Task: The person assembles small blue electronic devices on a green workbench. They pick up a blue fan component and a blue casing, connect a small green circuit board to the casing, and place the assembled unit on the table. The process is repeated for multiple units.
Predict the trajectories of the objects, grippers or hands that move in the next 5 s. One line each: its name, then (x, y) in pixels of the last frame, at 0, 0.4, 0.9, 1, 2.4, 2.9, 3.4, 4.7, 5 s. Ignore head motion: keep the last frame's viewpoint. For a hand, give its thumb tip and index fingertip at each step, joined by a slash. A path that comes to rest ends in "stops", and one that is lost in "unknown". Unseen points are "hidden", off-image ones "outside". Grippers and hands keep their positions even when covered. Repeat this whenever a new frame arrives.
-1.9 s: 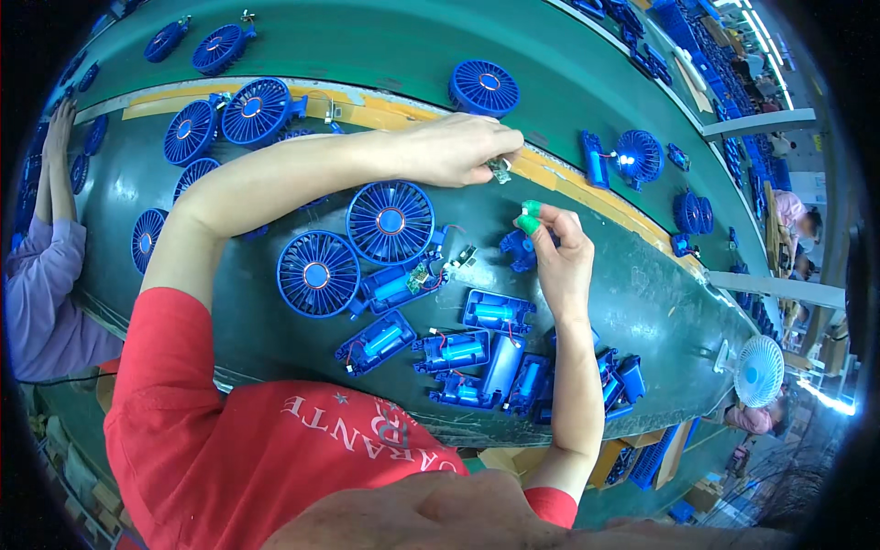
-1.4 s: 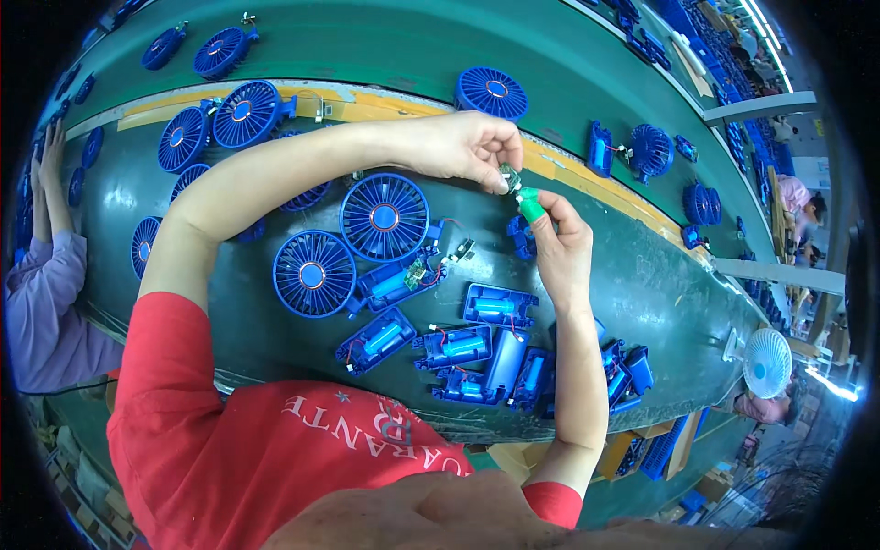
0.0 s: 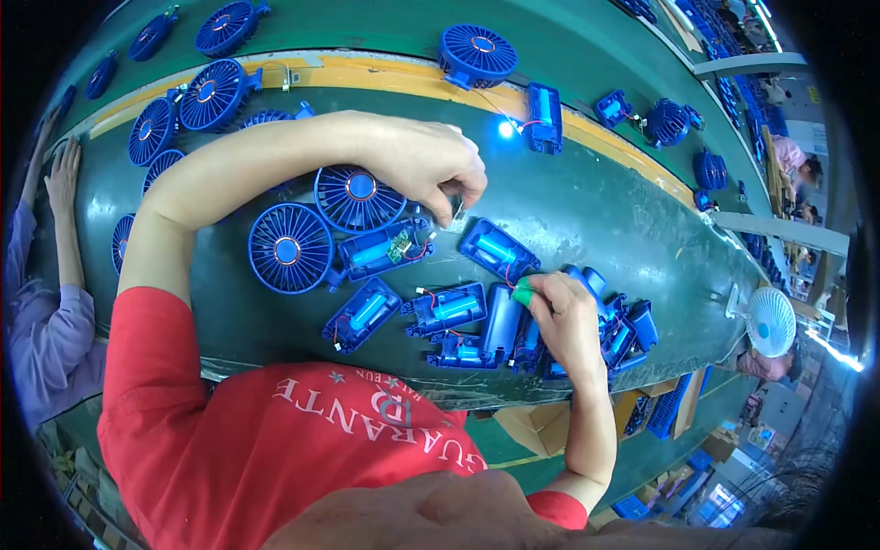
blue round fan head: (360, 190) (387, 173) (389, 177) (389, 177) (389, 177) (437, 147) (575, 88) stops
small green circuit board: (455, 208) (482, 106) (504, 119) (505, 121) (499, 148) (523, 89) hidden (626, 149) (626, 149)
blue battery casing: (498, 252) (520, 189) (505, 180) (505, 180) (522, 195) (545, 122) (644, 159) stops
blue battery casing: (384, 249) (384, 249) (384, 249) (384, 249) (384, 249) (384, 249) (380, 252) (508, 193) (509, 173)
blue round fan head: (227, 27) (227, 27) (227, 27) (227, 27) (227, 27) (227, 27) (227, 27) (389, 8) (410, 11)
left hand: (439, 222)/(455, 198) (475, 117)/(466, 103) (498, 122)/(496, 119) (498, 124)/(499, 118) (493, 153)/(500, 136) (474, 64)/(473, 35) (432, 64)/(435, 40) (451, 66)/(460, 55) (464, 80)/(477, 65)
right hand: (518, 305)/(528, 284) (566, 194)/(568, 182) (514, 150)/(509, 134) (514, 149)/(509, 133) (518, 154)/(502, 151) (555, 98)/(544, 88) (450, 258)/(455, 238) (547, 235)/(559, 208) (518, 242)/(495, 220)

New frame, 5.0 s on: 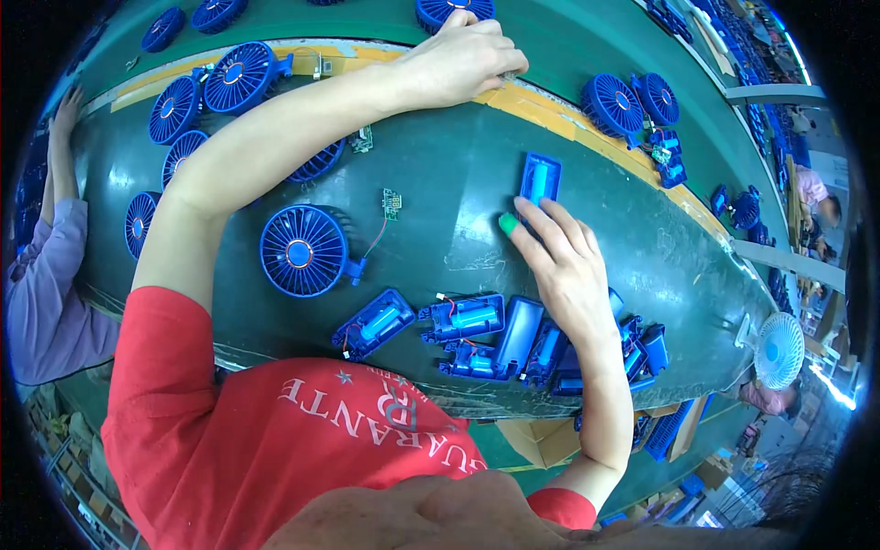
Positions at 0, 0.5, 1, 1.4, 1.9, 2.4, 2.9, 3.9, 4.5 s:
blue battery casing: (539, 186) (563, 200) (555, 211) (554, 203) (557, 202) (555, 203) (549, 206) (559, 224) (556, 226)
blue round fan head: (455, 11) (490, 32) (507, 49) (513, 62) (514, 64) (517, 65) (521, 64) (533, 75) (532, 79)
small green circuit board: (507, 76) (528, 114) (519, 148) (536, 187) (545, 183) (554, 179) (563, 175) (562, 165) (557, 167)
left hand: (500, 85)/(514, 71) (518, 115)/(539, 105) (521, 172)/(528, 156) (525, 200)/(534, 178) (533, 189)/(537, 183) (539, 193)/(536, 187) (558, 177)/(546, 177) (557, 173)/(574, 167) (556, 177)/(573, 172)
right hand: (542, 256)/(521, 232) (551, 230)/(555, 206) (554, 219)/(563, 192) (568, 202)/(577, 181) (577, 203)/(582, 183) (572, 208)/(578, 185) (562, 194)/(570, 181) (571, 189)/(565, 182) (568, 193)/(560, 187)

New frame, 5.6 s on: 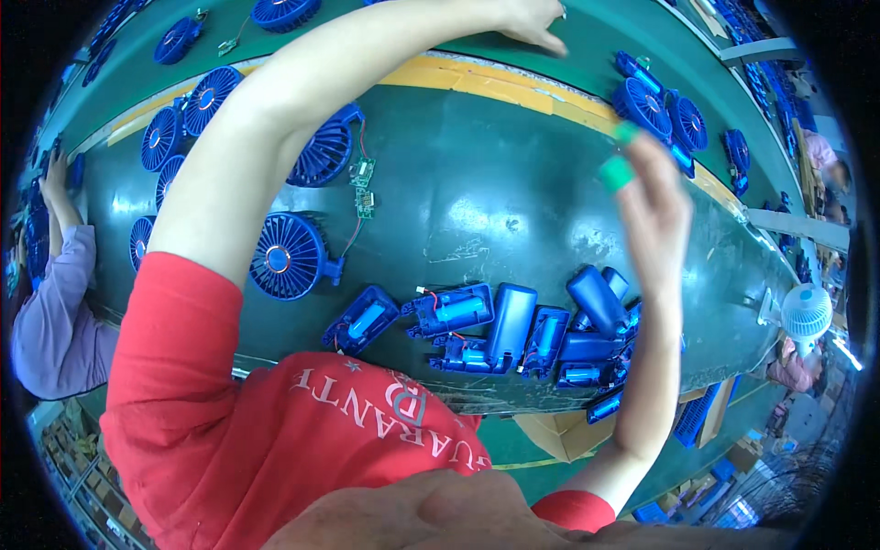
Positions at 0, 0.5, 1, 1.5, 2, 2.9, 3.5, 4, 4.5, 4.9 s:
blue round fan head: hidden (469, 11) (501, 65) (505, 68) (515, 85) (516, 87) (662, 115) stops
small green circuit board: hidden (523, 63) (537, 147) (536, 154) (540, 161) (547, 170) hidden hidden hidden hidden
blue battery casing: (451, 309) (444, 300) (543, 195) (532, 202) (535, 218) (538, 218) (684, 134) stops
blue round fan head: hidden hidden hidden hidden hidden hidden hidden (392, 26) (395, 3) outside
small green circuit board: hidden hidden hidden hidden hidden hidden hidden hidden (484, 40) (512, 28)
left hand: (565, 39)/(554, 14) (514, 77)/(521, 59) (531, 157)/(548, 146) (530, 168)/(546, 159) (541, 170)/(555, 164) (546, 177)/(549, 174) (560, 58)/(572, 22) (470, 14)/(459, 1) (475, 43)/(487, 27) (517, 40)/(509, 31)
right hand: (612, 175)/(628, 144) (461, 286)/(456, 268) (571, 194)/(578, 181) (559, 192)/(565, 176) (557, 198)/(564, 183) (562, 194)/(568, 178) (712, 183)/(733, 168) (612, 353)/(655, 352) (633, 290)/(643, 277) (672, 242)/(674, 236)

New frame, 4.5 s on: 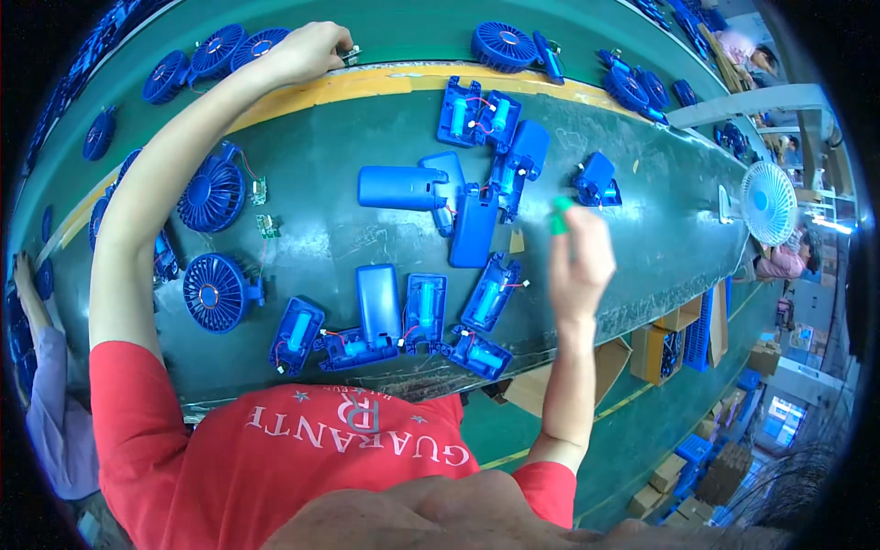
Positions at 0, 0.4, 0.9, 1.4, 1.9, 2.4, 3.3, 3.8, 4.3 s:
blue round fan head: (261, 51) (273, 41) (300, 39) (334, 38) (380, 40) (386, 58) (403, 108) (419, 87) (508, 50)
small green circuit board: (349, 55) (365, 34) (361, 39) (386, 56) (409, 81) (454, 161) (453, 186) (512, 19) (523, 34)
blue battery casing: (594, 176) (608, 167) (622, 158) (580, 193) (569, 185) (481, 225) (469, 242) (547, 48) (540, 62)
blue round fan head: (216, 51) (216, 51) (216, 51) (216, 51) (216, 51) (216, 51) (216, 51) (216, 51) (379, 32)
small green circuit board: hidden hidden hidden hidden hidden (303, 67) (303, 67) (380, 51) (360, 54)
left hand: (338, 60)/(346, 42) (368, 43)/(360, 38) (365, 48)/(364, 39) (387, 61)/(387, 51) (408, 83)/(417, 75) (446, 163)/(463, 156) (446, 195)/(455, 177) (380, 57)/(391, 46) (358, 61)/(368, 52)
right hand: (557, 226)/(560, 207) (590, 169)/(590, 164) (651, 175)/(651, 168) (614, 169)/(615, 153) (571, 170)/(575, 163) (481, 182)/(470, 172) (469, 206)/(460, 201) (537, 35)/(514, 40) (636, 184)/(642, 177)

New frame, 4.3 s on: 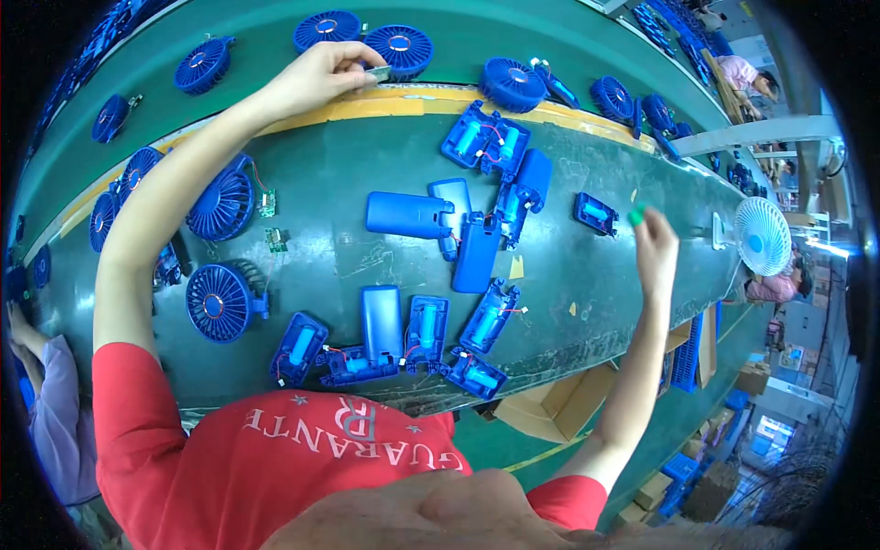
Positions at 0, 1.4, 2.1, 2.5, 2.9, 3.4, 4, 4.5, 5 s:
blue round fan head: (399, 51) hidden hidden hidden hidden hidden hidden (599, 87) (654, 89)
small green circuit board: (378, 71) (433, 101) (458, 122) (495, 189) (485, 204) (485, 212) (485, 215) (639, 42) (609, 62)
blue battery casing: (595, 213) (642, 228) (563, 257) (473, 284) (474, 289) (482, 291) (508, 291) (633, 67) (657, 92)
left hand: (374, 77)/(384, 69) (436, 117)/(442, 99) (452, 139)/(461, 121) (487, 202)/(509, 185) (482, 227)/(500, 209) (483, 230)/(500, 214) (497, 227)/(493, 213) (515, 83)/(540, 70) (380, 29)/(376, 22)
right hand: (634, 215)/(640, 207) (669, 223)/(671, 209) (581, 218)/(582, 198) (526, 218)/(540, 194) (508, 234)/(529, 208) (506, 245)/(528, 216) (516, 229)/(520, 193) (650, 51)/(646, 39) (664, 166)/(682, 166)

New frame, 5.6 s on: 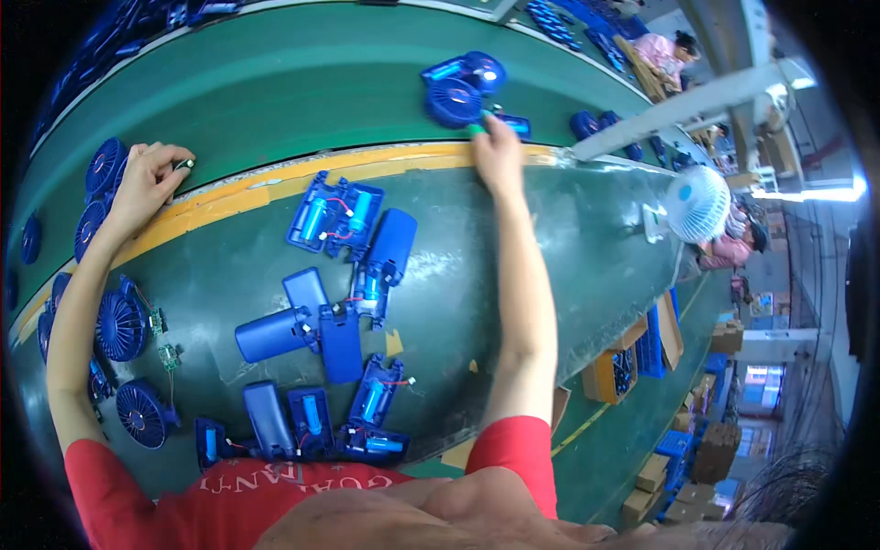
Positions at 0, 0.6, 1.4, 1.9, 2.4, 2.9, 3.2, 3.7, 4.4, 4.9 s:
blue round fan head: (454, 102) (520, 146) stops
blue battery casing: (512, 126) (555, 180) (555, 180) (555, 180) (555, 180) (555, 180) (555, 180) (555, 180) hidden hidden
blue round fan head: (96, 227) (96, 228) (95, 233) (191, 206) (204, 240) (213, 250) (208, 250) (225, 250) hidden hidden
small green circuit board: (184, 164) (196, 155) (187, 161) (187, 189) (212, 226) (250, 297) (249, 303) (255, 296) (317, 377) (313, 395)
blue battery casing: (393, 242) (393, 242) (393, 242) (473, 300) (517, 295) (455, 295) (438, 279) (462, 291) (333, 409) (358, 450)
blue battery casing: (355, 219) (386, 211) stops
left hand: (179, 171)/(185, 160) (195, 168)/(207, 149) (184, 173)/(192, 150) (181, 199)/(191, 173) (206, 239)/(216, 209) (243, 314)/(251, 289) (245, 322)/(252, 297) (250, 314)/(259, 285) (308, 393)/(324, 363) (313, 416)/(329, 389)
right hand: (477, 131)/(485, 118) (369, 248)/(365, 228) (528, 288)/(530, 275) (506, 298)/(511, 284) (543, 268)/(547, 254) (473, 264)/(470, 250) (461, 259)/(465, 239) (469, 266)/(469, 256) (349, 374)/(341, 359) (348, 392)/(334, 392)

